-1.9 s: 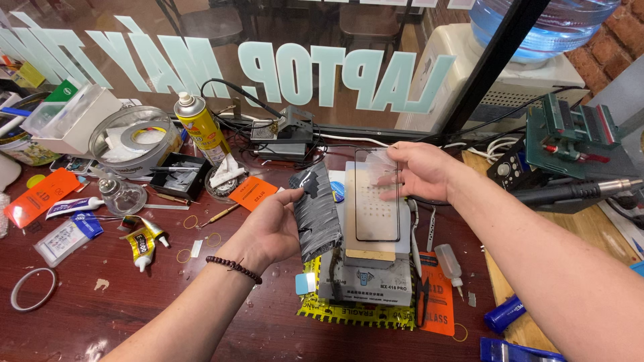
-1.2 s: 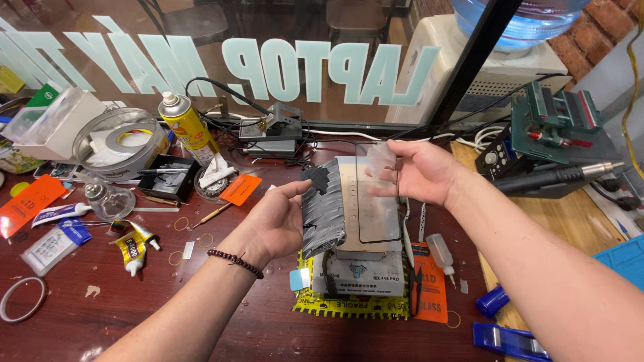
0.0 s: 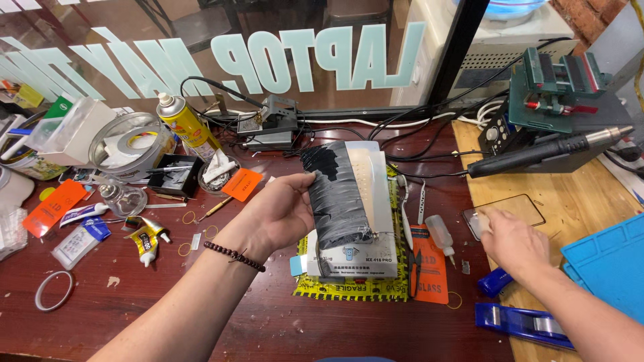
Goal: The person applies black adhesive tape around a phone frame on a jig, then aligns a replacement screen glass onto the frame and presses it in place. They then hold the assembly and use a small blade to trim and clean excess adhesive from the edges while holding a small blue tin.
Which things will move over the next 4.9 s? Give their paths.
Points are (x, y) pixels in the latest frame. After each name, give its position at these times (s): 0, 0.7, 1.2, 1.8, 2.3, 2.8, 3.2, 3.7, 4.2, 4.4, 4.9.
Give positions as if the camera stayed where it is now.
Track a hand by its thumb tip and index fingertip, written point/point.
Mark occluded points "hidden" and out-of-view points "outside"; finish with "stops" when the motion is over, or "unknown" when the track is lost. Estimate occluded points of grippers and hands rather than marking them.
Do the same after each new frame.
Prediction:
black phone display panel with grey adhesive streaks: (337, 194) (351, 189) (352, 185) (355, 180) (353, 180) (344, 173) (337, 170) (338, 168) (338, 172) (339, 173) (330, 176)
left hand: (314, 173)/(327, 177) (331, 157)/(343, 167) (324, 164)/(340, 170) (335, 176)/(337, 176) (332, 175)/(333, 173) (325, 167)/(330, 167) (333, 176)/(331, 172) (334, 174)/(333, 171) (334, 177)/(333, 173) (335, 179)/(335, 176) (325, 181)/(325, 177)
right hand: (485, 232)/(483, 212) (372, 175)/(368, 162) (372, 171)/(368, 164) (374, 166)/(371, 158) (372, 166)/(368, 160) (372, 183)/(368, 172) (366, 188)/(370, 172) (369, 195)/(369, 183) (376, 196)/(372, 185) (377, 198)/(373, 188) (391, 180)/(390, 172)

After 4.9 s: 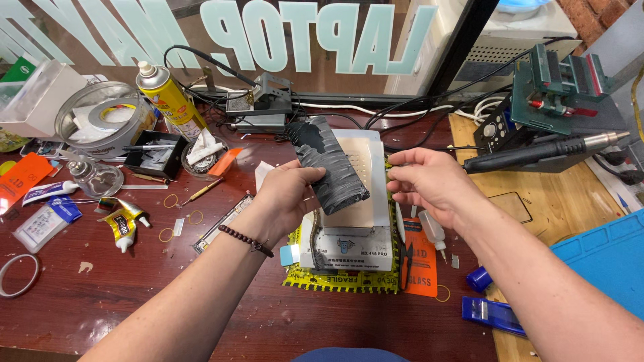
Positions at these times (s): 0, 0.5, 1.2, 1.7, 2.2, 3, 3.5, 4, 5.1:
black phone display panel with grey adhesive streaks: (327, 165) (316, 163) (354, 164) (393, 162) (389, 163) (359, 167) (359, 158) (364, 163) (352, 165)
small translucent squeeze bottle: (433, 229) (433, 229) (433, 229) (433, 229) (433, 229) (441, 217) stops
left hand: (322, 170)/(322, 166) (309, 168)/(315, 165) (350, 166)/(357, 166) (391, 164)/(396, 159) (384, 165)/(388, 163) (356, 170)/(363, 167) (358, 165)/(363, 157) (364, 169)/(369, 158) (348, 168)/(353, 162)
right hand: (390, 172)/(390, 164) (436, 163)/(433, 153) (480, 205)/(479, 200) (474, 210)/(478, 211) (483, 218)/(482, 212) (435, 223)/(445, 200) (409, 167)/(405, 165) (382, 171)/(385, 157) (468, 167)/(468, 163)

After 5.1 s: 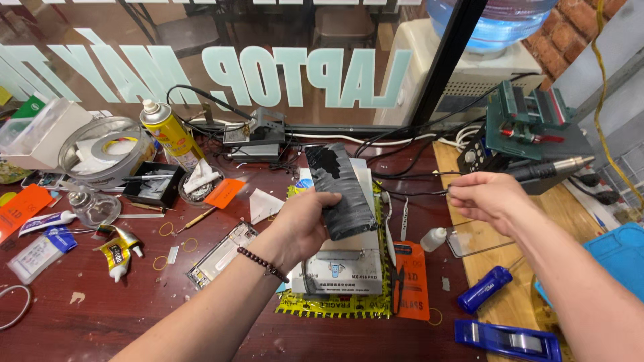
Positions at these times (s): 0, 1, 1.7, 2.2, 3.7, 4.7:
black phone display panel with grey adhesive streaks: (340, 191) (349, 186) (361, 183) (351, 178) (339, 182) (413, 173)
left hand: (337, 193)/(341, 188) (345, 189)/(350, 186) (358, 187)/(363, 184) (348, 182)/(353, 178) (341, 188)/(346, 185) (412, 177)/(415, 175)
right hand: (452, 191)/(452, 187) (464, 229)/(468, 229) (471, 236)/(476, 229) (481, 213)/(475, 207) (383, 201)/(378, 195) (476, 223)/(480, 221)

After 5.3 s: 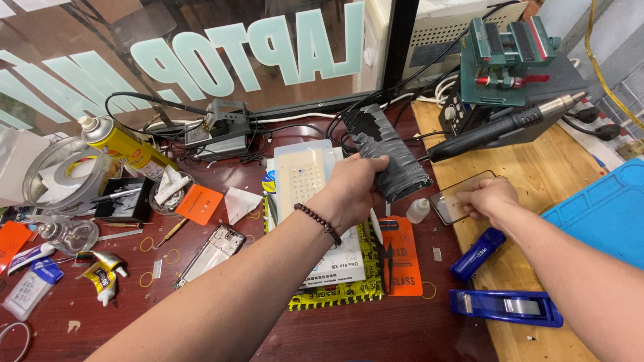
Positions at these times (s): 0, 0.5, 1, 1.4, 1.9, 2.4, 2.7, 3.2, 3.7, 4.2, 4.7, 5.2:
black phone display panel with grey adhesive streaks: (386, 154) (376, 151) (349, 146) (331, 151) (330, 155) (334, 157) (335, 161) (337, 163) (341, 165) (341, 165) (347, 165) (337, 164)
left hand: (385, 157)/(388, 158) (376, 158)/(379, 155) (352, 153)/(356, 150) (334, 159)/(338, 154) (333, 163)/(337, 158) (337, 165)/(343, 160) (339, 166)/(343, 163) (342, 168)/(347, 165) (346, 170)/(351, 165) (345, 170)/(350, 169) (351, 169)/(357, 166) (339, 171)/(339, 167)
right hand: (457, 196)/(459, 194) (459, 174)/(453, 168) (386, 174)/(393, 168) (376, 174)/(378, 171) (376, 175)/(376, 175) (381, 173)/(380, 183) (384, 175)/(383, 186) (386, 177)/(390, 191) (387, 179)/(394, 196) (392, 180)/(393, 194) (396, 178)/(394, 191) (442, 178)/(442, 183)

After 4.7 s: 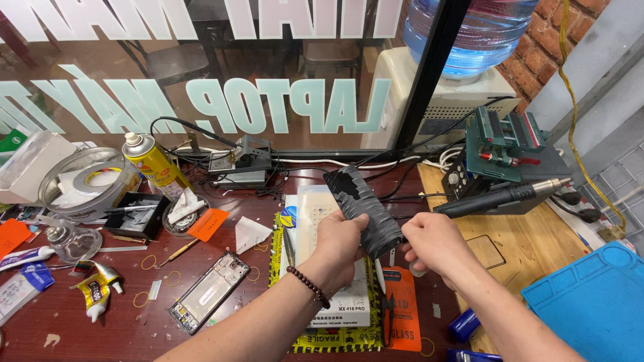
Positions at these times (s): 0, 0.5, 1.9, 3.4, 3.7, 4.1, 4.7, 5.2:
left hand: (366, 215)/(373, 213) (354, 216)/(355, 212) (368, 217)/(375, 215) (368, 220)/(375, 219) (361, 221)/(368, 221) (355, 220)/(362, 219) (356, 220)/(358, 217) (351, 218)/(357, 215)
right hand: (406, 229)/(403, 241) (444, 236)/(443, 240) (465, 246)/(464, 244) (404, 228)/(403, 220) (413, 226)/(412, 218) (450, 244)/(449, 242) (461, 254)/(463, 250) (402, 227)/(402, 233)

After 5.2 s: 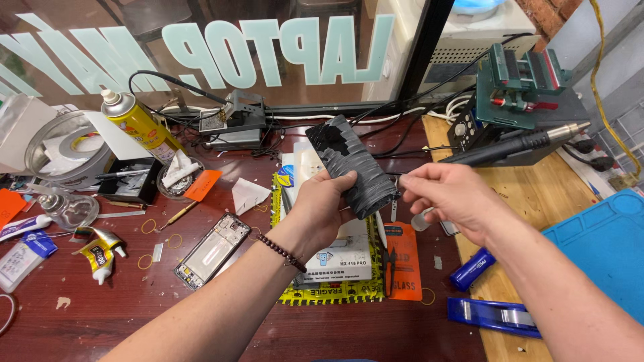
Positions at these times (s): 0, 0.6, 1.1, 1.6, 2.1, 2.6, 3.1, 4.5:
black phone display panel with grey adhesive streaks: (351, 167) (336, 167) (332, 169) (334, 175) (319, 163) (309, 164) (312, 165) (288, 168)
left hand: (352, 173)/(358, 170) (339, 176)/(345, 170) (334, 177)/(339, 173) (335, 177)/(341, 172) (318, 170)/(322, 165) (309, 172)/(314, 164) (312, 175)/(316, 169) (289, 178)/(291, 173)
right hand: (405, 181)/(405, 188) (383, 191)/(384, 192) (384, 187)/(385, 194) (397, 185)/(397, 192) (465, 208)/(475, 214) (401, 184)/(403, 173) (352, 193)/(355, 174) (366, 184)/(368, 186)

